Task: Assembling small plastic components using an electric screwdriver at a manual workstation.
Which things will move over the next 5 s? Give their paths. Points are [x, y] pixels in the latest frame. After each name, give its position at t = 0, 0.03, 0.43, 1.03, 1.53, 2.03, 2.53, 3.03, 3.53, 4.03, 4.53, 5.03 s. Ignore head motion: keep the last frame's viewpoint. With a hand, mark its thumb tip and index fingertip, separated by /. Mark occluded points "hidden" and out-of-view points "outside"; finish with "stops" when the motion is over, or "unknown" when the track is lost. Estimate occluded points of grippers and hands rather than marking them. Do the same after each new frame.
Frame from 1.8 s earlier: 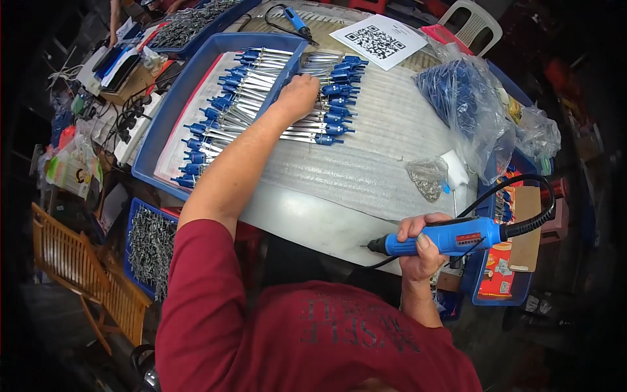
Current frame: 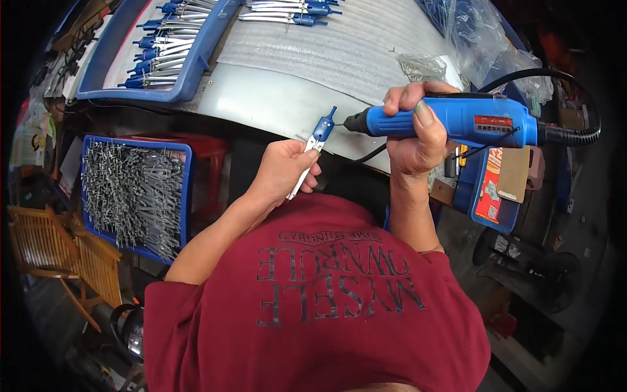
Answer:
blue electric screwdriver: [446, 121] [445, 120] [436, 112] [429, 106] [415, 83] [423, 95] [421, 90] [411, 78] [415, 80] [461, 134] [457, 124] [456, 121]
metal drawing compass with blue cap: [312, 149] [312, 150] [314, 148] [315, 148] [316, 146] [316, 145] [317, 145] [315, 146] [315, 141] [227, 27] outside outside
left hand: [316, 153]/[319, 161] [316, 153]/[320, 161] [318, 151]/[319, 162] [319, 152]/[319, 164] [319, 153]/[320, 162] [320, 151]/[321, 161] [319, 152]/[320, 161] [318, 151]/[319, 161] [320, 146]/[321, 153] [232, 35]/[237, 42] outside outside
right hand: [425, 109]/[435, 78] [423, 108]/[433, 77] [411, 101]/[420, 68] [389, 96]/[408, 63] [351, 78]/[373, 59] [364, 86]/[386, 62] [369, 84]/[383, 60] [335, 84]/[350, 64] [349, 78]/[372, 53] [439, 119]/[455, 93] [435, 114]/[451, 90] [439, 118]/[448, 92]

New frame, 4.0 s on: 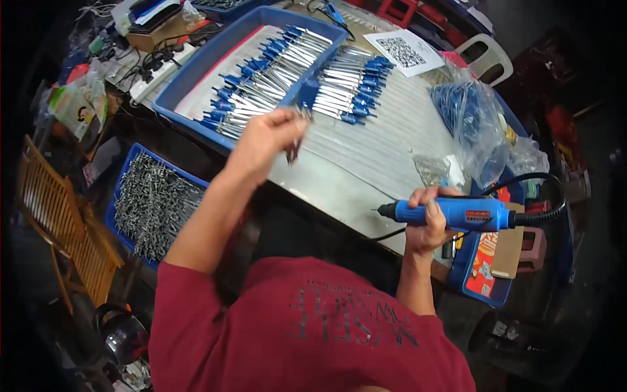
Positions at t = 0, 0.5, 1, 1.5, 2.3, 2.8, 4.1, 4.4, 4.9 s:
blue electric screwdriver: [449, 214] [447, 207] [448, 206] [449, 206] [449, 214] [450, 216] [446, 211] [440, 208] [431, 202]
metal drawing compass with blue cap: [303, 116] [274, 37] [290, 41] [292, 41] hidden hidden hidden hidden hidden
metal drawing compass with blue cap: [334, 114] [334, 114] [334, 114] [334, 114] [334, 114] [334, 110] [341, 218] stops
left hand: [306, 124]/[307, 129] [279, 33]/[274, 34] [292, 36]/[290, 37] [286, 35]/[282, 38] [333, 106]/[336, 101] [335, 107]/[337, 98] [339, 227]/[339, 233] stops
right hand: [433, 204]/[447, 185] [432, 201]/[446, 183] [435, 204]/[444, 185] [435, 204]/[444, 184] [433, 212]/[443, 191] [433, 212]/[444, 193] [432, 203]/[443, 181] [424, 199]/[436, 176] [414, 196]/[424, 171]

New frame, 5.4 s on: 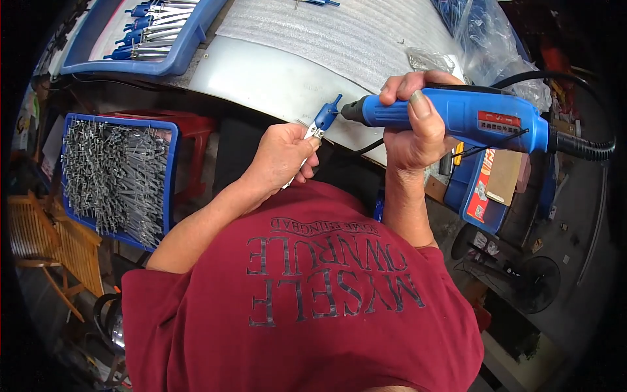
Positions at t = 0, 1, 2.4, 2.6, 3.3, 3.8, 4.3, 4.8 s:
blue electric screwdriver: [449, 116] [445, 100] [458, 110] [474, 129] [465, 133] [461, 129] [460, 128] [457, 125]
metal drawing compass with blue cap: [313, 135] [314, 134] [310, 133] [292, 102] hidden outside outside outside
left hand: [318, 142]/[317, 153] [317, 141]/[317, 153] [320, 143]/[319, 150] [297, 111]/[297, 119] unknown
right hand: [418, 100]/[433, 67] [399, 80]/[418, 54] [405, 87]/[437, 63] [453, 111]/[472, 91] [437, 118]/[452, 98] [439, 116]/[461, 98] [442, 117]/[455, 98] [443, 116]/[450, 95]

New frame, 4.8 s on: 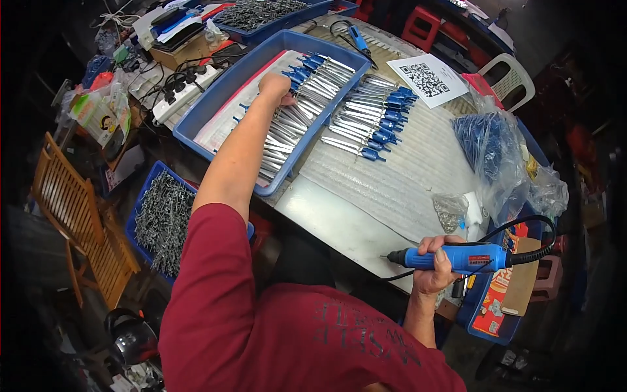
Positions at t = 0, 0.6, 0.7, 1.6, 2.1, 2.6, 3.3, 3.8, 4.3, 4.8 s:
blue electric screwdriver: [453, 258] [453, 261] [453, 260] [456, 269] [460, 269] [451, 267] [443, 261] [437, 257] [431, 245] [434, 250]
metal drawing compass with blue cap: [354, 149] [354, 149] [354, 149] [353, 155] [352, 257] [353, 264] stops
left hand: [286, 86]/[288, 88] [286, 74]/[282, 72] [314, 81]/[312, 76] [349, 160]/[345, 154] [353, 260]/[351, 267] [355, 266]/[354, 273] stops

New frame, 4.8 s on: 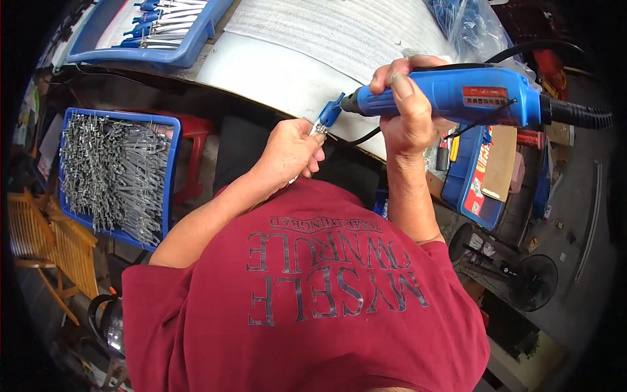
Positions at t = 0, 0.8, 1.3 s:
blue electric screwdriver: [446, 97] [433, 81] [449, 100]
right hand: [401, 78]/[416, 56] [369, 62]/[391, 50] [408, 83]/[432, 56]

